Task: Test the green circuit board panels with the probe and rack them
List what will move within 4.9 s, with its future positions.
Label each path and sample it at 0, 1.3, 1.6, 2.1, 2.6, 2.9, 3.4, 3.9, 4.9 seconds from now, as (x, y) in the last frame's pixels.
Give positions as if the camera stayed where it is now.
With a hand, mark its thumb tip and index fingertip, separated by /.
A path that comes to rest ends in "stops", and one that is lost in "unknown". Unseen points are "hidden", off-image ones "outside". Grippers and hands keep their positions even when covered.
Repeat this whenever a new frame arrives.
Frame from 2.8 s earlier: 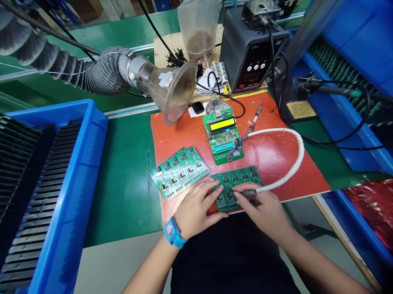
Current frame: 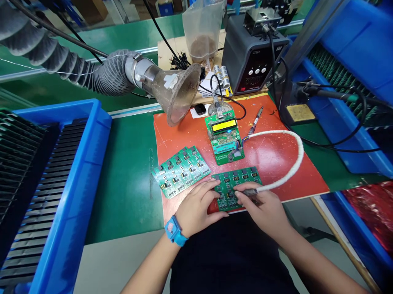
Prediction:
test probe with white cable: (251, 192) (241, 197) stops
left hand: (228, 216)/(221, 199) (228, 216)/(221, 199) (228, 216)/(221, 199) (227, 216)/(221, 199) (228, 216)/(221, 199) (228, 216)/(221, 199) (228, 216)/(223, 194) (229, 220)/(226, 181) (229, 207)/(226, 174)
right hand: (238, 191)/(237, 191) (230, 195)/(228, 194) stops

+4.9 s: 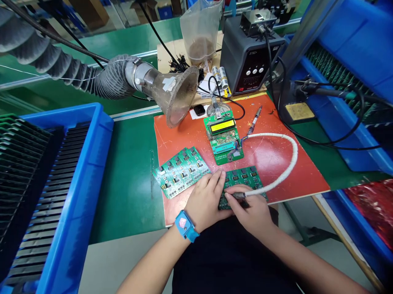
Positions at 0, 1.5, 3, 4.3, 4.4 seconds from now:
test probe with white cable: (239, 195) (239, 194) (239, 194) (289, 185) (288, 180)
green circuit board panel: (239, 189) (239, 189) (239, 189) (227, 187) (206, 181)
left hand: (229, 206)/(225, 173) (232, 206)/(226, 176) (231, 207)/(227, 176) (222, 210)/(215, 175) (205, 201)/(194, 170)
right hand: (230, 193)/(227, 194) (229, 193)/(227, 193) (228, 193)/(227, 194) (277, 184)/(277, 180) (279, 179)/(278, 175)

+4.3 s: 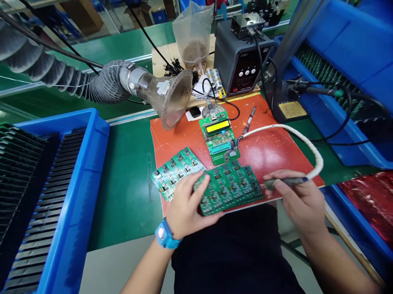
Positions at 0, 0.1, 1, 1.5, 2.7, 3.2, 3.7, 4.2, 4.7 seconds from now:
test probe with white cable: (284, 182) (283, 177) (275, 184) stops
green circuit board panel: (223, 187) (203, 182) (177, 173) stops
left hand: (220, 210)/(211, 176) (203, 202)/(191, 171) (178, 189)/(169, 169) (179, 190)/(169, 170) (221, 199)/(223, 188) (218, 200)/(220, 195) (220, 203)/(217, 188) (218, 201)/(219, 196) (218, 201)/(219, 195)
right hand: (273, 182)/(272, 178) (274, 177)/(273, 173) (264, 183)/(262, 182) stops

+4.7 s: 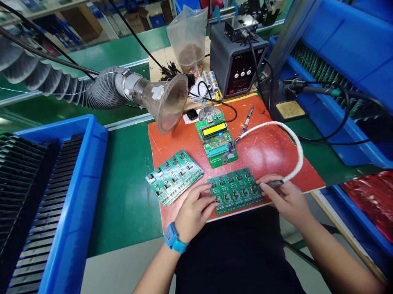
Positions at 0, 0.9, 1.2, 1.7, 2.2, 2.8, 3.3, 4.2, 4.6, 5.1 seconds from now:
test probe with white cable: (274, 184) (265, 187) stops
left hand: (216, 205)/(217, 198) (216, 204)/(217, 199) (216, 204)/(217, 198) (216, 204)/(217, 199) (241, 216)/(242, 190) (244, 215)/(242, 188) (236, 213)/(231, 190) (235, 212)/(233, 189) (228, 212)/(222, 191) (228, 211)/(226, 192)
right hand: (262, 184)/(260, 184) (253, 188)/(251, 186) stops

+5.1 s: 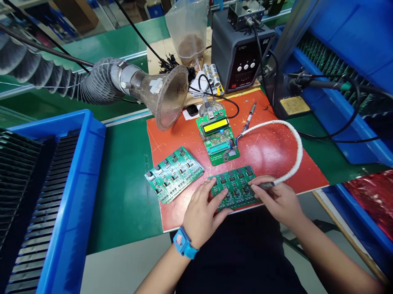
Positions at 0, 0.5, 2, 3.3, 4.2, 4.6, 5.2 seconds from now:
test probe with white cable: (266, 185) (266, 185) (267, 186) (256, 190) stops
left hand: (228, 209)/(226, 190) (229, 209)/(226, 192) (213, 200)/(217, 197) stops
right hand: (254, 185)/(252, 185) (254, 185)/(252, 185) (255, 186)/(253, 186) (244, 189)/(242, 189) stops

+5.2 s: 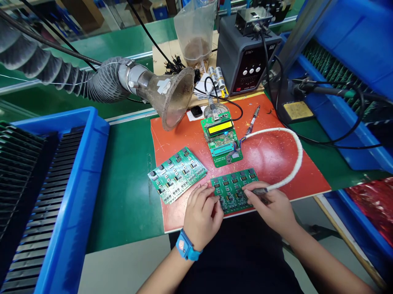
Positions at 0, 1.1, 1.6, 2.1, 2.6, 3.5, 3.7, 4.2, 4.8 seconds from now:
test probe with white cable: (259, 192) (259, 191) (251, 194) stops
left hand: (216, 202)/(220, 199) (231, 212)/(225, 191) (230, 211)/(225, 191) unknown
right hand: (247, 190)/(246, 192) (248, 191)/(246, 192) (240, 194)/(237, 193) stops

